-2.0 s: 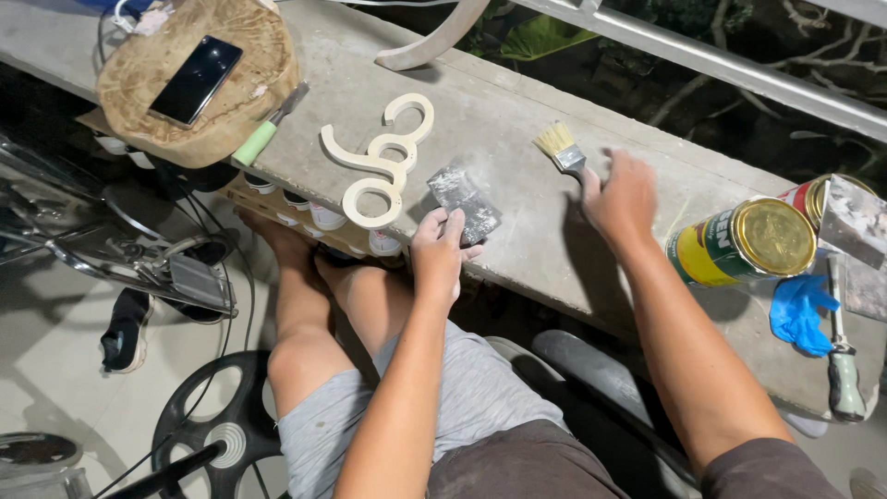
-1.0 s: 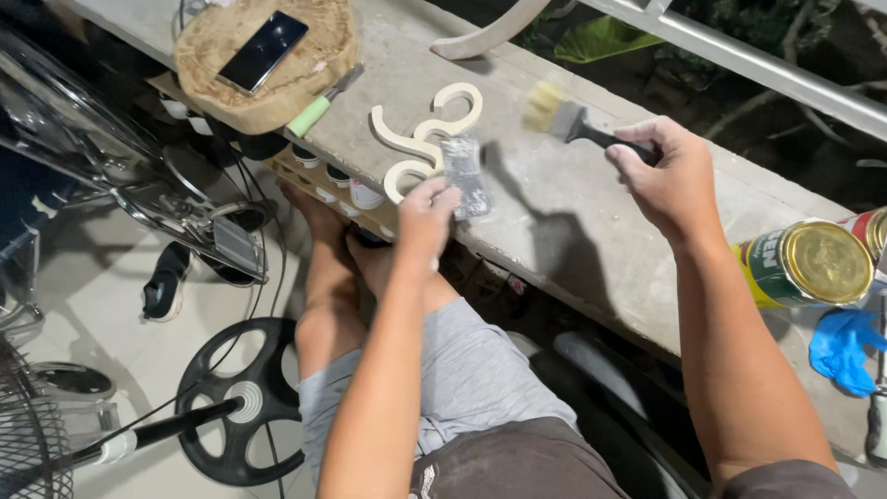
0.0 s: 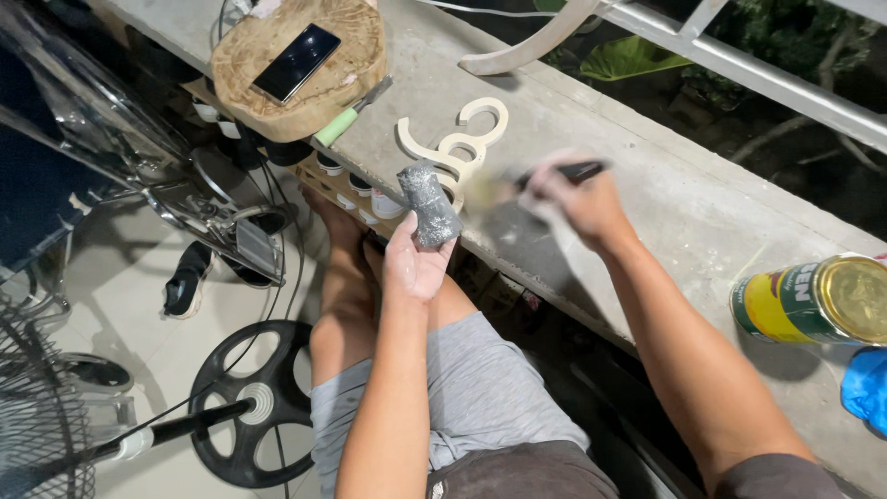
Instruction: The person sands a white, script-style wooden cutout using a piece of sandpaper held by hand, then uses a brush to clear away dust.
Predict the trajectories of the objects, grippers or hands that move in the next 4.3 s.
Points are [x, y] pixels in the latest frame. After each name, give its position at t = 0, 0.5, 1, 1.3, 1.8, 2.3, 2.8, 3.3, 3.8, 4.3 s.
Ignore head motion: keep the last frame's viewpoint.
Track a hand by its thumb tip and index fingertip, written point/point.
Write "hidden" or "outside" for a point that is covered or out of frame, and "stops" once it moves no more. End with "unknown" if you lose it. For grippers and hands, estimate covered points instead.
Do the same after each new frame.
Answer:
dark gray sandpaper piece: [430, 205] [445, 206] [459, 214] [519, 232] [581, 264] [581, 264] [581, 264] [581, 264] [581, 264] [559, 265]
black-handled paintbrush: [527, 182] [624, 166] [705, 166] [694, 186] [662, 244] stops
left hand: [413, 204]/[424, 205] [422, 202]/[423, 205] [429, 210]/[431, 201] [484, 224]/[479, 222] [460, 178]/[515, 155] [544, 157]/[567, 154] [567, 150]/[569, 120] [533, 157]/[556, 123] [502, 216]/[470, 172] [439, 203]/[442, 169]
right hand: [567, 146]/[564, 155] [645, 151]/[641, 150] [688, 166]/[681, 161] [679, 175]/[690, 175] [755, 122]/[708, 92] [627, 114]/[544, 119] [625, 117]/[527, 135] [622, 116]/[522, 118] [563, 272]/[558, 218] [562, 285]/[559, 253]

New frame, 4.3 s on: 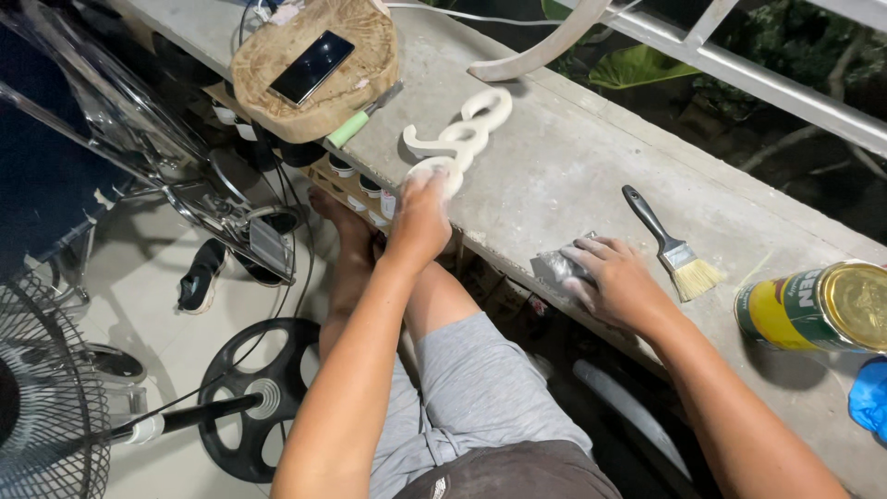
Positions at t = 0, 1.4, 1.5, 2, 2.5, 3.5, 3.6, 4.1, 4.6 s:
white script-style wooden cutout: [459, 143] [504, 207] [503, 208] [504, 218] [497, 215] [507, 221] [506, 222] [515, 224] [516, 225]
dark gray sandpaper piece: [564, 262] [468, 220] [467, 221] [477, 211] [544, 214] [494, 240] [489, 238] [499, 244] [512, 248]
left hand: [449, 204]/[453, 171] [488, 266]/[493, 271] [487, 265]/[492, 270] [504, 275]/[508, 279] [515, 275]/[506, 271] [530, 285]/[531, 285] [521, 274]/[527, 277] [522, 280]/[523, 280] [521, 283]/[523, 284]
right hand: [570, 288]/[567, 256] [489, 240]/[502, 232] [489, 238]/[502, 229] [499, 226]/[513, 223] [557, 207]/[556, 221] [528, 242]/[520, 226] [519, 250]/[511, 240] [531, 273]/[517, 256] [531, 276]/[518, 269]

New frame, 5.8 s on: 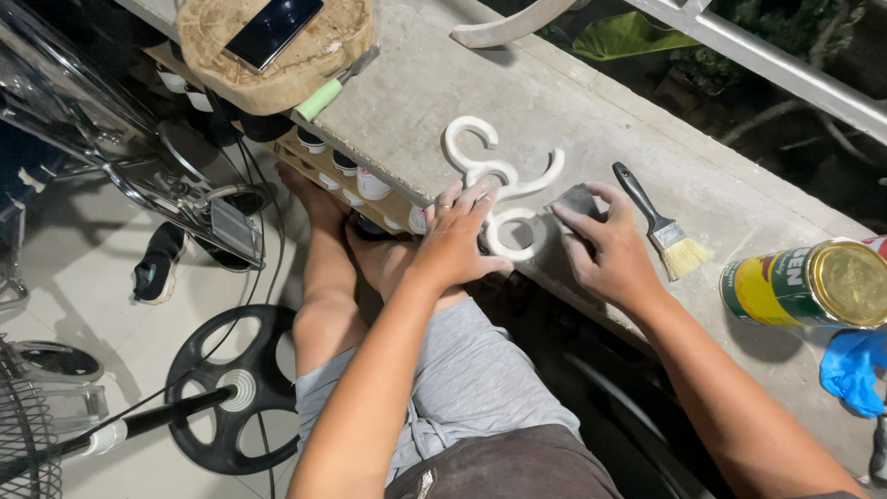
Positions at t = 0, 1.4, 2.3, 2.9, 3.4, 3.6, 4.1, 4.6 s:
white script-style wooden cutout: [498, 187] [506, 175] stops
dark gray sandpaper piece: [578, 211] [529, 219] [530, 217] [519, 208] [528, 219] [520, 206] [539, 218] [548, 220]
left hand: [507, 274]/[497, 196] [484, 225]/[512, 191] [482, 224]/[508, 194] [480, 222]/[506, 194] [474, 224]/[504, 189] [475, 227]/[506, 192] [482, 223]/[506, 194] [483, 224]/[505, 193]
right hand: [566, 236]/[555, 203] [534, 244]/[527, 238] [527, 240]/[524, 232] [524, 234]/[514, 229] [525, 240]/[520, 237] [524, 224]/[524, 229] [540, 241]/[536, 240] [547, 227]/[543, 197]

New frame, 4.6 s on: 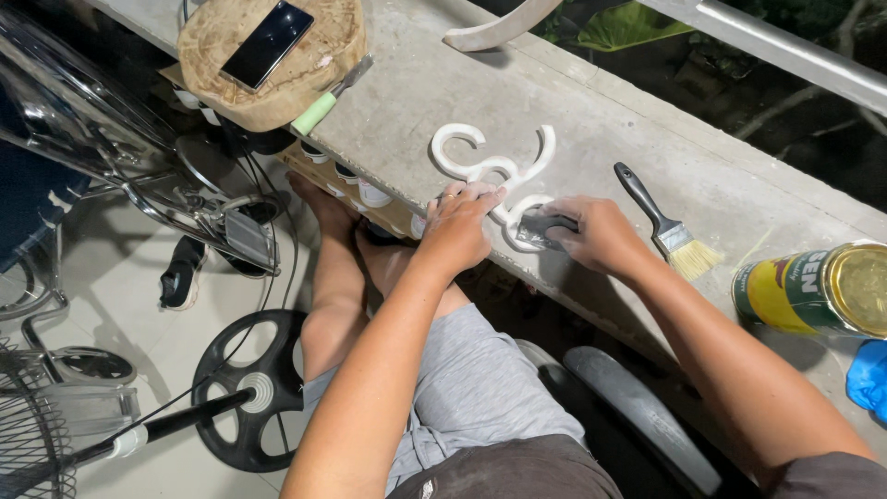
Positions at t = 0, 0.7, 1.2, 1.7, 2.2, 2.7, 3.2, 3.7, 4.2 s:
dark gray sandpaper piece: [547, 226] [531, 232] [520, 217] [530, 233] [523, 221] [519, 224] [522, 233] [532, 212] [607, 175]
left hand: [479, 233]/[502, 200] [478, 232]/[504, 197] [479, 230]/[504, 201] [476, 226]/[502, 197] [480, 228]/[506, 202] [480, 229]/[504, 200] [481, 227]/[504, 198] [483, 232]/[504, 199] [519, 229]/[498, 193]
right hand: [546, 234]/[542, 203] [519, 235]/[529, 227] [515, 220]/[526, 213] [518, 234]/[533, 226] [522, 225]/[535, 217] [518, 228]/[530, 221] [520, 225]/[535, 219] [534, 214]/[547, 202] [606, 164]/[613, 163]

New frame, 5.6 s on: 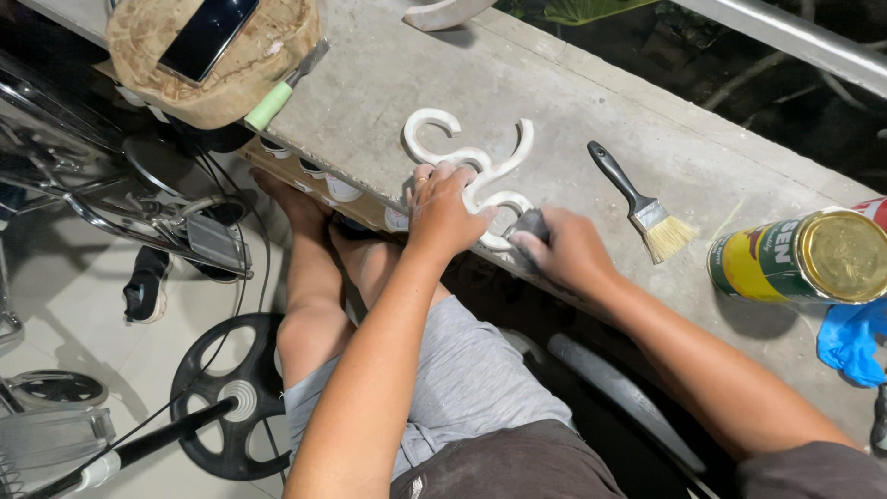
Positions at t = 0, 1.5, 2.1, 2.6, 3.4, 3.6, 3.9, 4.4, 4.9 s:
dark gray sandpaper piece: [528, 227] [560, 206] [545, 201] [514, 184] [504, 190] [515, 176] [513, 179] [509, 180] [506, 182]
left hand: [495, 212]/[476, 182] [491, 212]/[474, 182] [490, 214]/[474, 183] [491, 218]/[475, 184] [496, 252]/[468, 177] stops
right hand: [512, 234]/[534, 230] [544, 215]/[565, 210] [524, 211]/[550, 209] [504, 197]/[527, 189] [497, 195]/[506, 186] [496, 196]/[511, 187] [496, 196]/[511, 187] [496, 200]/[510, 187] [498, 208]/[514, 192]

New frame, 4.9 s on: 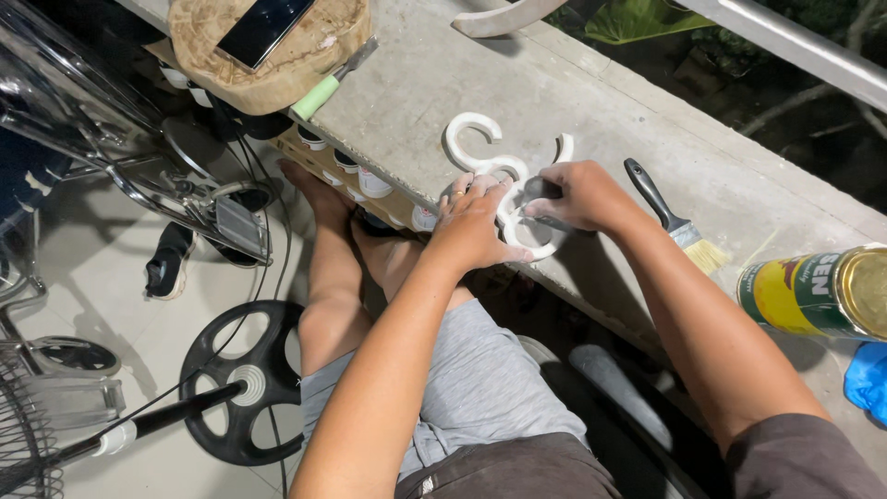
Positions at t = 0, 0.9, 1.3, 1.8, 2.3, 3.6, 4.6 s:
white script-style wooden cutout: [507, 182] [506, 181] [510, 181] [523, 189] [520, 188] [534, 202] [530, 205]
dark gray sandpaper piece: [541, 191] [536, 193] [605, 177] [590, 178] [579, 165] [571, 175] [552, 170]
left hand: [530, 260]/[507, 182] [526, 259]/[505, 183] [521, 251]/[508, 179] [539, 225]/[491, 176] [533, 229]/[490, 175] [549, 231]/[521, 180] [548, 230]/[523, 179]
right hand: [530, 216]/[547, 202] [526, 212]/[541, 200] [584, 177]/[606, 179] [572, 184]/[591, 176] [560, 170]/[582, 171] [554, 182]/[580, 178] [545, 177]/[562, 173]

